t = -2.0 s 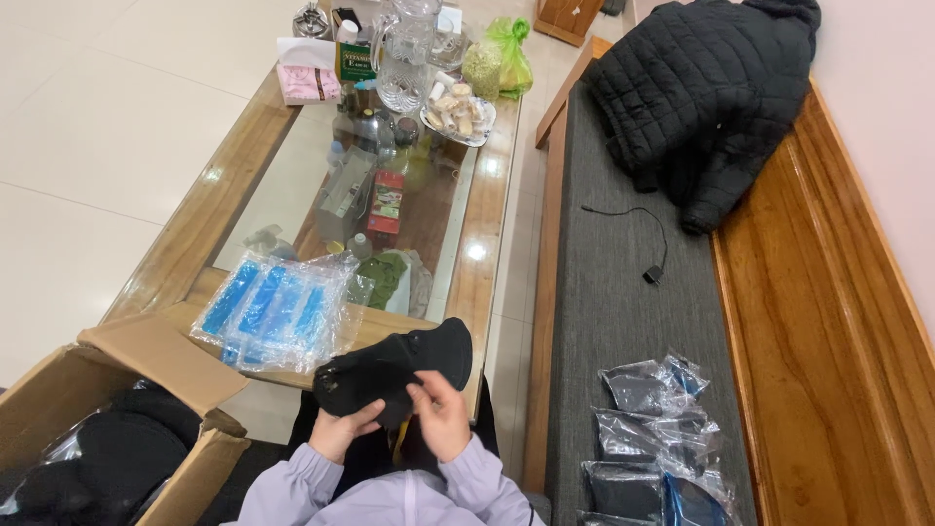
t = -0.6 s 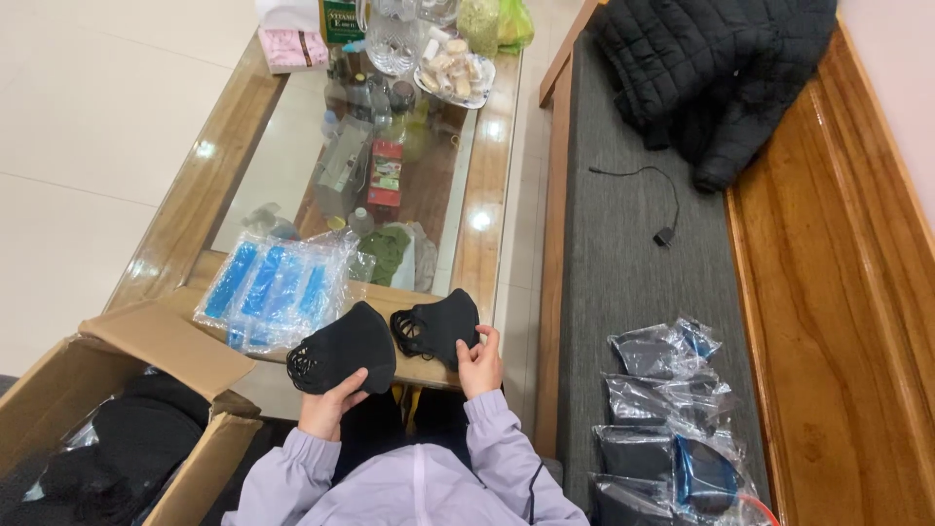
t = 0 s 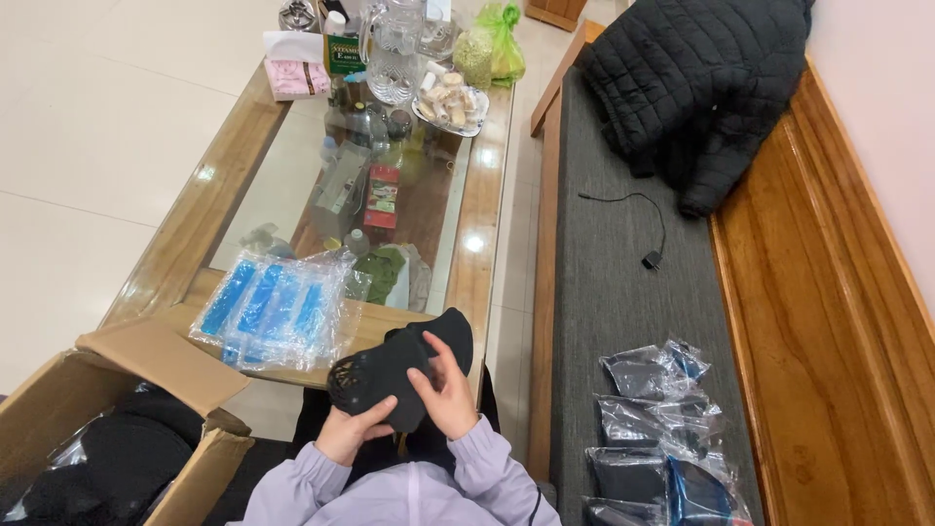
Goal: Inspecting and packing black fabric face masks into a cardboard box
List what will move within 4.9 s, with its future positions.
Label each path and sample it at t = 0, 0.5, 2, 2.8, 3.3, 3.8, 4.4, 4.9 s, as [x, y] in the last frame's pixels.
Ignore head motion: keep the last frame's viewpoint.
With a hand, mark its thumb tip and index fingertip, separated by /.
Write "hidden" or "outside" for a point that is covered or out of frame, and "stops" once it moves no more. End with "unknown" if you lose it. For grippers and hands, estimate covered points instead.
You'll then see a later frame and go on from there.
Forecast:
stack of black fabric masks: [378, 381] [384, 396] [331, 370] [344, 369] [375, 378] [382, 392] [382, 395] [372, 389]
black fabric mask: [380, 381] [387, 395] [433, 346] [432, 346] [439, 337] stops
left hand: [391, 400]/[383, 376] [398, 414]/[391, 391] [352, 388]/[335, 368] [364, 390]/[348, 368] [390, 402]/[383, 377] [396, 412]/[387, 384] [396, 415]/[388, 388] [391, 405]/[383, 383]
right hand: [413, 371]/[424, 335] [417, 370]/[415, 347] [452, 358]/[462, 350] [451, 362]/[460, 340] [408, 376]/[419, 338] [414, 370]/[417, 341] [418, 369]/[417, 348] [411, 376]/[414, 359]

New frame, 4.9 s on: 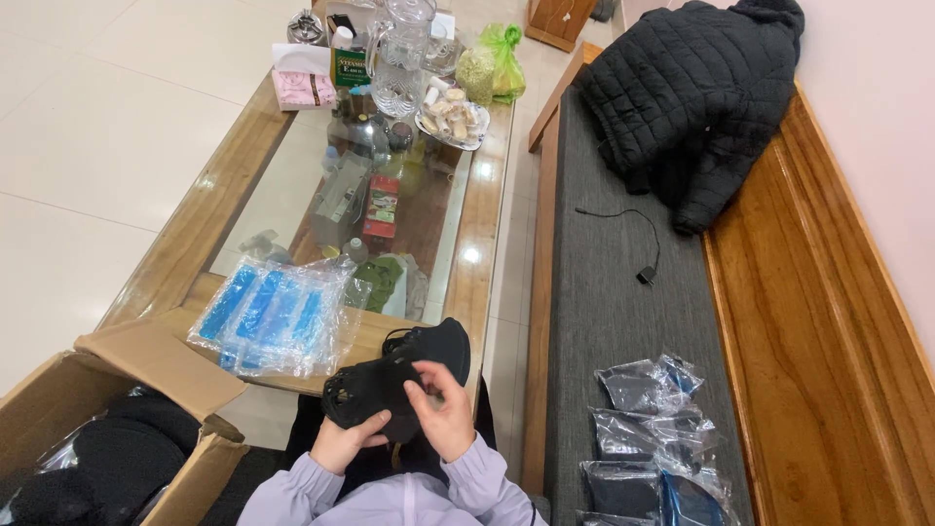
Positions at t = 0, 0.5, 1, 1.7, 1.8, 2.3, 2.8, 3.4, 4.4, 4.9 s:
stack of black fabric masks: [368, 397] [351, 378] [312, 374] [333, 377] [333, 379] [346, 378] [380, 393] [381, 408] [339, 379] [331, 374]
black fabric mask: [375, 392] [366, 383] [435, 342] [437, 352] [435, 350] [439, 346] [439, 346] [439, 346] [439, 346] hidden
black fabric mask: hidden hidden hidden hidden hidden hidden [381, 394] [384, 407] [408, 363] [432, 354]
left hand: [387, 414]/[379, 391] [376, 403]/[365, 381] [339, 389]/[319, 376] [353, 399]/[338, 380] [353, 400]/[339, 380] [364, 398]/[348, 375] [392, 416]/[382, 391] [393, 426]/[387, 410] [363, 398]/[347, 380] [351, 394]/[336, 376]
right hand: [409, 384]/[412, 367] [399, 397]/[395, 388] [442, 371]/[445, 368] [453, 377]/[471, 354] [445, 377]/[466, 343] [433, 381]/[439, 350] [414, 383]/[418, 349] [415, 383]/[413, 379] [429, 373]/[441, 387] [452, 369]/[459, 362]

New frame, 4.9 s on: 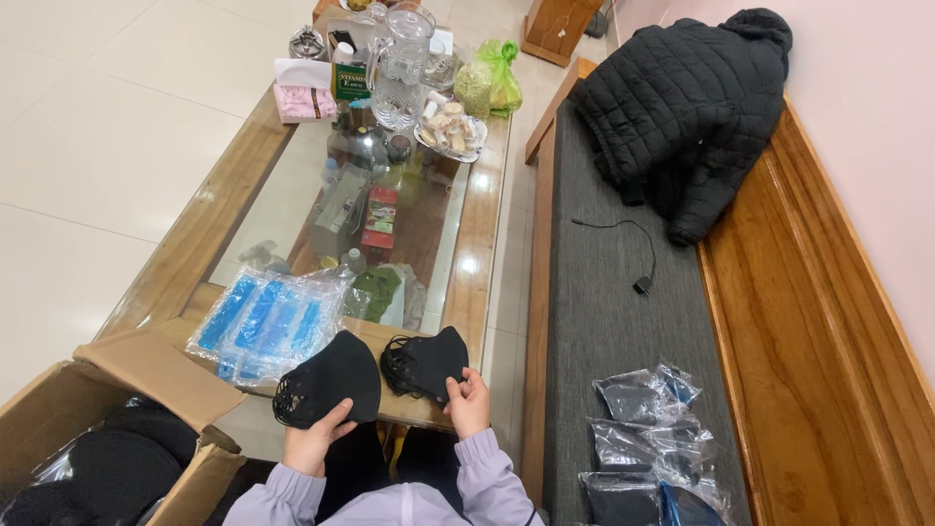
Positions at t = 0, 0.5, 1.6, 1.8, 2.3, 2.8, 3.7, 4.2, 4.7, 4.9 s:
stack of black fabric masks: [329, 383] [336, 384] [376, 402] [379, 404] [378, 418] [354, 391] [326, 385] [334, 387] [346, 388] [360, 393]
black fabric mask: hidden hidden [377, 402] [381, 405] [382, 414] [367, 394] [431, 363] stops
left hand: [349, 403]/[333, 385] [355, 404]/[338, 384] [388, 420]/[376, 398] [391, 427]/[379, 400] [393, 432]/[387, 413] [374, 409]/[362, 391] [347, 403]/[330, 384] [354, 406]/[338, 385] [362, 406]/[345, 384] [374, 410]/[361, 389]
right hand: [449, 378]/[457, 371] [436, 381]/[455, 348] [417, 384]/[422, 355] [414, 387]/[419, 359] [414, 388]/[420, 385] [390, 412]/[394, 411] [449, 379]/[458, 379] [438, 383]/[453, 351] [435, 384]/[445, 354] [425, 384]/[434, 353]

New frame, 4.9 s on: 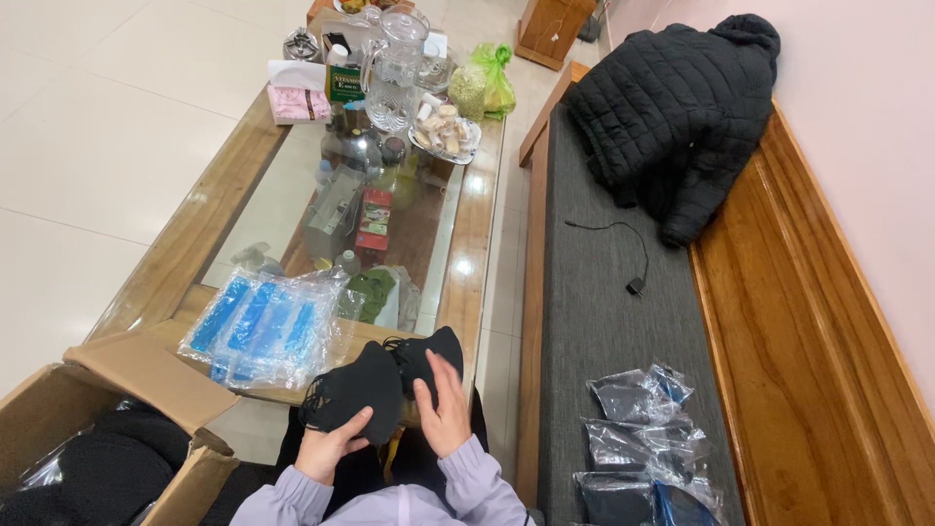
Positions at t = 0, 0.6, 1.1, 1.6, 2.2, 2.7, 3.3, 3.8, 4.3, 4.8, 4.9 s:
stack of black fabric masks: [355, 394] [376, 411] [363, 408] [356, 392] [316, 383] [327, 387] [326, 389] [340, 394] [367, 409] [375, 414] [373, 415]
black fabric mask: hidden [377, 412] [370, 404] [368, 409] [424, 364] [423, 366] [427, 364] [430, 360] stops
left hand: [369, 411]/[355, 391] [385, 432]/[379, 410] [378, 422]/[372, 407] [376, 421]/[367, 400] [338, 404]/[322, 387] [346, 408]/[330, 388] [349, 407]/[328, 393] [357, 419]/[341, 398] [377, 429]/[369, 404] [382, 433]/[375, 410] [382, 434]/[375, 411]
right hand: [420, 384]/[429, 353] [407, 394]/[411, 361] [402, 399]/[406, 390] [397, 404]/[392, 399] [438, 376]/[445, 374] [442, 375]/[451, 368] [445, 379]/[457, 367] [442, 381]/[461, 361] [402, 395]/[406, 364] [410, 388]/[413, 367] [411, 389]/[411, 375]

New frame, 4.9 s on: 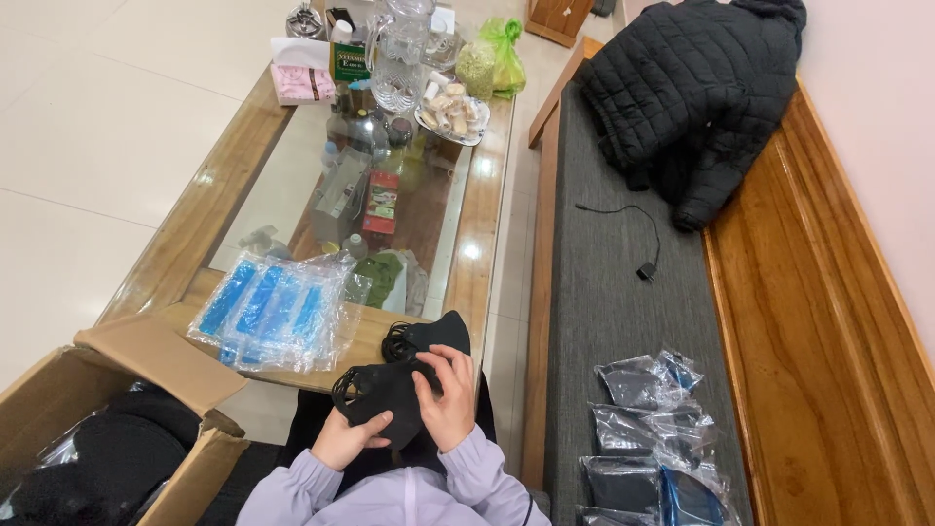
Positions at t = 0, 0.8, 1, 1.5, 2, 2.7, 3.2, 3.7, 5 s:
stack of black fabric masks: [381, 396] [356, 372] [357, 374] [319, 369] [332, 372] [376, 380] [384, 393] [366, 387] [362, 373]
black fabric mask: [384, 394] [365, 377] [370, 384] [435, 347] [433, 348] [439, 342] stops
left hand: [390, 414]/[383, 392] [381, 401]/[371, 383] [375, 401]/[366, 378] [343, 388]/[322, 372] [351, 395]/[332, 371] [388, 409]/[379, 388] [392, 417]/[386, 394] [381, 402]/[375, 386] [379, 399]/[373, 385]
right hand: [419, 371]/[419, 357] [396, 396]/[394, 385] [410, 389]/[397, 386] [454, 366]/[459, 359] [453, 369]/[465, 347] [407, 382]/[414, 354] [419, 372]/[420, 352] [405, 385]/[410, 374] [402, 392]/[396, 382]

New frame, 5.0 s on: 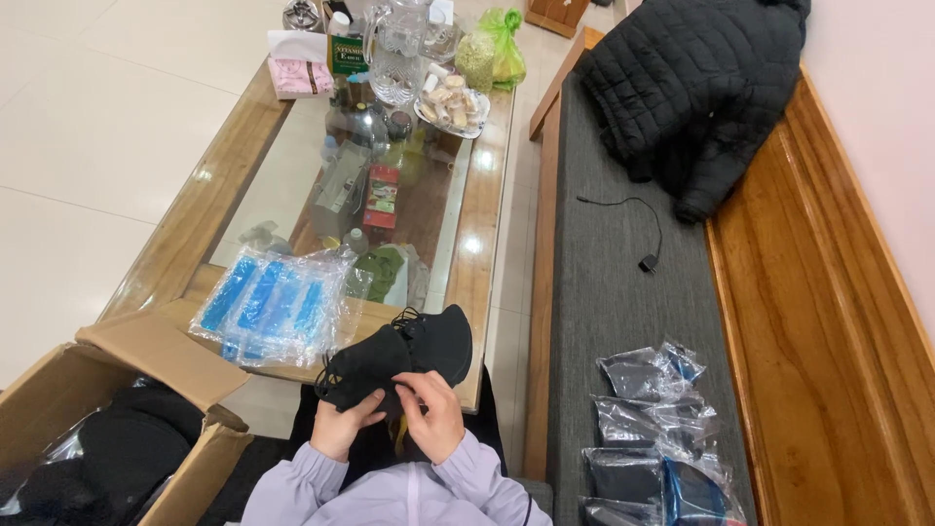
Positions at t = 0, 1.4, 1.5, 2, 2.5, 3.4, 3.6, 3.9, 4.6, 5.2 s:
stack of black fabric masks: [364, 368] [349, 369] [355, 370] [377, 384] [388, 411] [370, 407] [369, 399] [375, 385] [366, 385] [369, 394]
black fabric mask: [370, 371] [435, 344] [435, 343] [440, 342] [440, 342] [440, 342] [440, 342] [440, 342] hidden hidden
black fabric mask: hidden hidden hidden [380, 384] [391, 409] [375, 404] [374, 396] [380, 382] [434, 339] [438, 344]
left hand: [381, 393]/[375, 380] [361, 386]/[350, 369] [368, 385]/[359, 372] [388, 402]/[382, 387] [394, 420]/[391, 407] [384, 414]/[379, 400] [381, 412]/[375, 392] [390, 407]/[382, 385] [384, 405]/[374, 389] [383, 402]/[376, 400]
right hand: [403, 387]/[398, 377] [453, 359]/[464, 335] [453, 359]/[464, 335] [411, 388]/[416, 362] [419, 395]/[421, 365] [404, 405]/[399, 392] [403, 410]/[404, 394] [407, 409]/[410, 394] [446, 363]/[452, 354] [456, 360]/[473, 335]

